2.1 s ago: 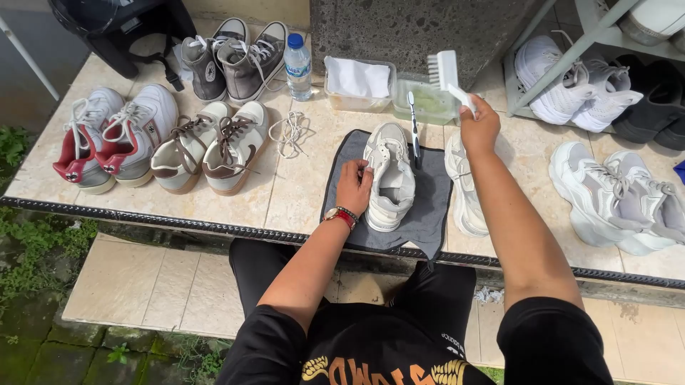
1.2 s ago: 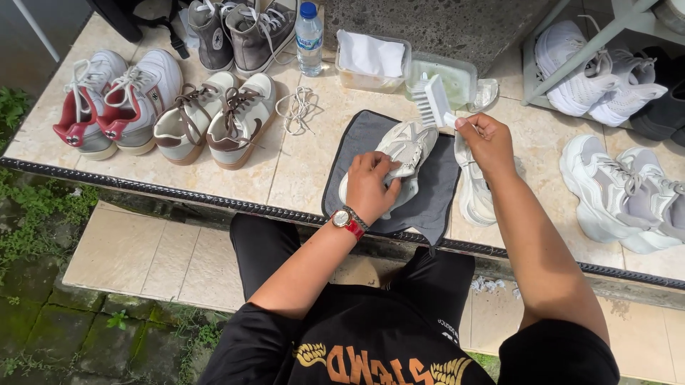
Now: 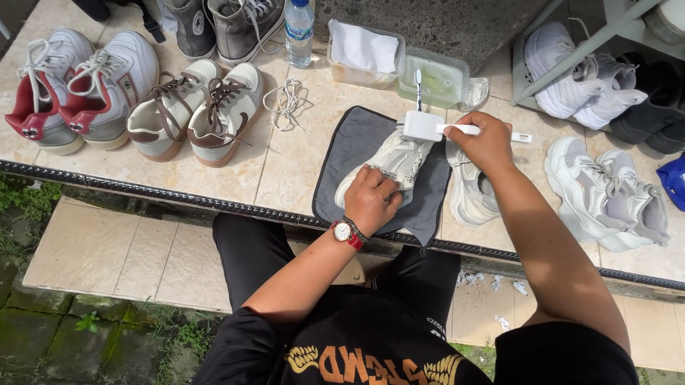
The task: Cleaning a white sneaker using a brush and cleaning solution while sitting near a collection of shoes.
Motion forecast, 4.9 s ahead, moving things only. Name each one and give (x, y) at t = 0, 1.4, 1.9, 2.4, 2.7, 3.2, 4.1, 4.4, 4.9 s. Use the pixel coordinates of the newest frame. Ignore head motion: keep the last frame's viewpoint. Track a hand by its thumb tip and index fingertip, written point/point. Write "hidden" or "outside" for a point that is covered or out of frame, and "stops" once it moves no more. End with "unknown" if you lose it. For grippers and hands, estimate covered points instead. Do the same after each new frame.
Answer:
white scrub brush with long handle: (454, 128) (467, 107) (439, 120) (430, 126) (427, 116) (437, 119) (452, 128) (444, 129) (456, 116)
unlaced off-white sneaker: (392, 166) (375, 155) (378, 147) (376, 146) (375, 147) (376, 146) (374, 159) (375, 162) (377, 164)
left hand: (395, 187)/(392, 190) (359, 152)/(356, 150) (382, 168)/(378, 148) (371, 164)/(375, 152) (370, 164)/(375, 154) (369, 163)/(374, 155) (361, 150)/(362, 138) (367, 147)/(368, 141) (366, 147)/(369, 144)
right hand: (449, 133)/(458, 129) (465, 108)/(474, 108) (445, 130)/(443, 115) (430, 131)/(425, 120) (428, 125)/(424, 114) (439, 125)/(435, 117) (451, 129)/(450, 120) (436, 133)/(439, 126) (447, 122)/(450, 114)

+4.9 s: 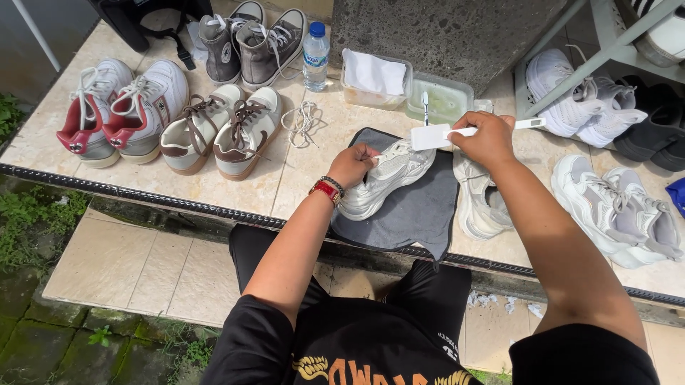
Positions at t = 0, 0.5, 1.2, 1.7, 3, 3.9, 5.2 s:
white scrub brush with long handle: (460, 132) (439, 151) (466, 137) (469, 138) (425, 161) (449, 152) (414, 186)
left hand: (375, 161)/(378, 159) (374, 167)/(377, 156) (381, 169)/(381, 160) (383, 172)/(382, 162) (358, 158)/(357, 151) (356, 160)/(356, 152) (372, 158)/(373, 155)
right hand: (452, 137)/(454, 131) (431, 157)/(433, 147) (454, 142)/(459, 135) (461, 140)/(461, 133) (419, 160)/(419, 153) (446, 156)/(447, 147) (406, 192)/(410, 182)

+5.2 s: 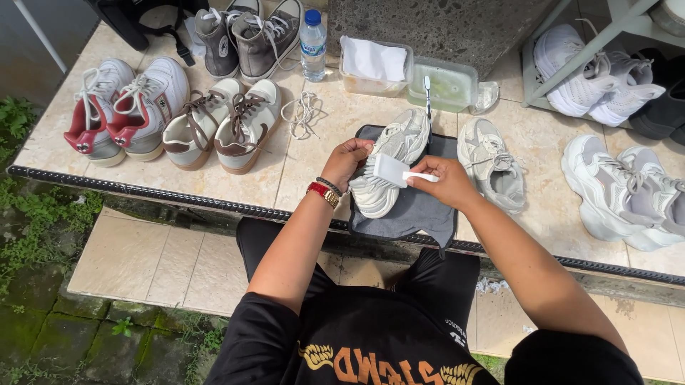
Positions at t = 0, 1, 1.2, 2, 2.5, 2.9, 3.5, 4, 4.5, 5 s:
white scrub brush with long handle: (415, 175) (442, 141) (443, 155) (441, 182) (428, 180) (455, 166) (428, 150) (444, 181) (438, 218) (435, 210)
unlaced off-white sneaker: (391, 157) (385, 159) (384, 159) (385, 157) (388, 159) (397, 125) (392, 144) stops
left hand: (372, 149)/(373, 145) (364, 147)/(368, 141) (362, 152)/(368, 144) (365, 168)/(363, 145) (372, 167)/(371, 149) (383, 142)/(382, 128) (383, 170)/(387, 142) (383, 181)/(384, 139) (380, 187)/(380, 140) (391, 187)/(386, 139)
right hand: (407, 181)/(411, 171) (435, 142)/(442, 136) (436, 159)/(441, 144) (440, 195)/(445, 173) (427, 191)/(429, 171) (449, 183)/(461, 163) (431, 160)/(433, 142) (455, 191)/(449, 172) (451, 230)/(442, 211) (445, 220)/(438, 201)

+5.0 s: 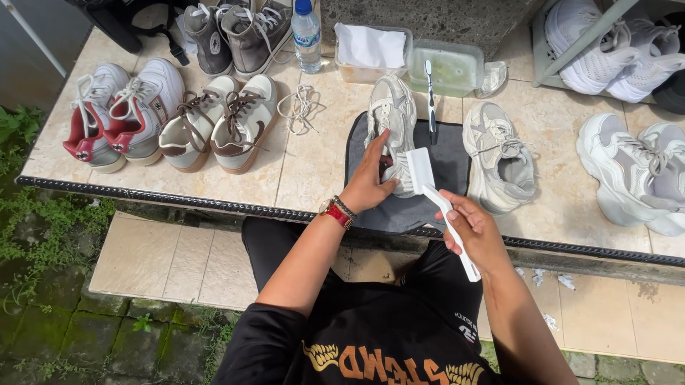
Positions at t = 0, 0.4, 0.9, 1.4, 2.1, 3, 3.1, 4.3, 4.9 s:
white scrub brush with long handle: (440, 203) (431, 182) (450, 159) (460, 211) (452, 213) (452, 171) (444, 165) (465, 195) (468, 204)
left hand: (394, 180)/(386, 131) (398, 183)/(393, 131) (396, 186)/(391, 133) (393, 183)/(382, 132) (392, 181)/(383, 130) (392, 185)/(387, 134) (392, 185)/(387, 134) (398, 168)/(402, 154) (402, 164)/(409, 144)
right hand: (451, 214)/(443, 193) (439, 193)/(435, 173) (458, 172)/(456, 149) (470, 225)/(465, 200) (460, 228)/(457, 204) (461, 187)/(458, 164) (452, 181)/(449, 160) (475, 213)/(471, 188) (480, 222)/(473, 198)

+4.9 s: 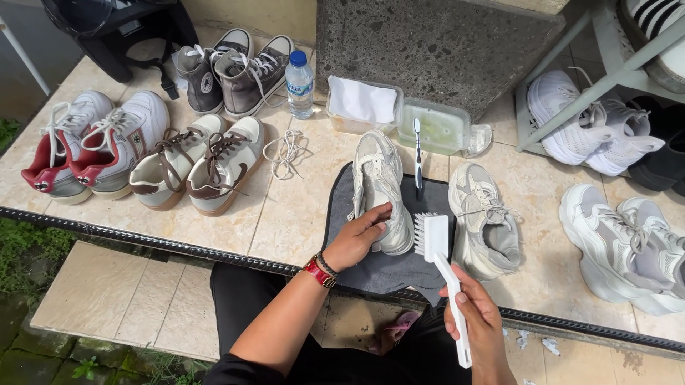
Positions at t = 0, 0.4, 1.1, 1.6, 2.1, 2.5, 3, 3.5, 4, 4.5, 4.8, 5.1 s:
white scrub brush with long handle: (447, 274) (409, 293) (446, 273) (428, 272) (443, 264) (418, 275) (419, 269) (427, 269) (437, 248) (425, 251) (430, 240) (451, 220)
unlaced off-white sneaker: (382, 191) (373, 192) (378, 189) (376, 183) (370, 173) (380, 178) (373, 175) (393, 179) (411, 176) (408, 179) (411, 173) (395, 211)
left hand: (382, 225)/(391, 204) (363, 211)/(373, 202) (378, 201)/(372, 214) (369, 192)/(370, 200) (359, 179)/(358, 183) (368, 188)/(372, 181) (372, 185)/(368, 177) (380, 178)/(367, 169) (386, 164)/(393, 173) (412, 203)/(382, 165) (407, 186)/(385, 157) (415, 183)/(387, 172)
right hand: (460, 295)/(453, 268) (420, 308)/(415, 281) (451, 299)/(453, 270) (435, 297)/(435, 268) (447, 287)/(449, 260) (423, 302)/(425, 271) (426, 292)/(426, 264) (433, 297)/(435, 269) (443, 273)/(441, 252) (430, 274)/(430, 251) (439, 263)/(438, 243) (458, 240)/(459, 216)

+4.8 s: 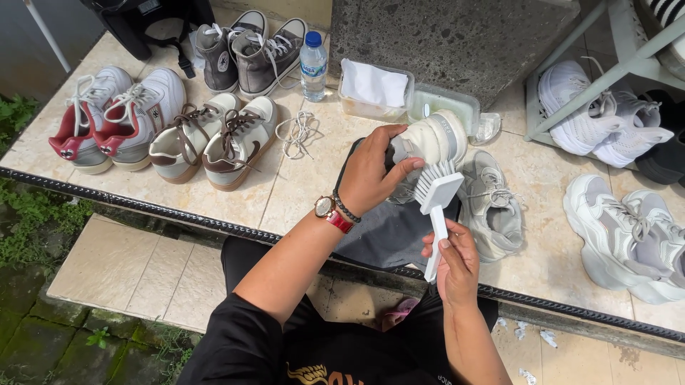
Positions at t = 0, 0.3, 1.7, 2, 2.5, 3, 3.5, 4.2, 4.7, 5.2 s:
white scrub brush with long handle: (438, 220) (461, 199) (460, 195) (441, 233) (452, 191) (463, 209) (447, 229) (466, 191) (458, 203) (464, 209)
unlaced off-white sneaker: (424, 150) (407, 186) (411, 169) (397, 163) (401, 167) (394, 164) (385, 162) (405, 164) (400, 160) (399, 162)
left hand: (420, 163)/(400, 134) (428, 158)/(401, 148) (410, 160)/(410, 147) (382, 149)/(386, 139) (389, 152)/(392, 144) (375, 148)/(378, 139) (369, 145)/(370, 136) (406, 174)/(409, 148) (395, 163)/(390, 148) (387, 162)/(385, 151)
right hand: (446, 241)/(446, 223) (466, 218)/(468, 196) (471, 206)/(468, 184) (451, 241)/(445, 224) (462, 200)/(460, 183) (471, 216)/(468, 200) (454, 237)/(451, 222) (472, 206)/(475, 188) (462, 214)/(466, 199) (468, 221)/(472, 206)

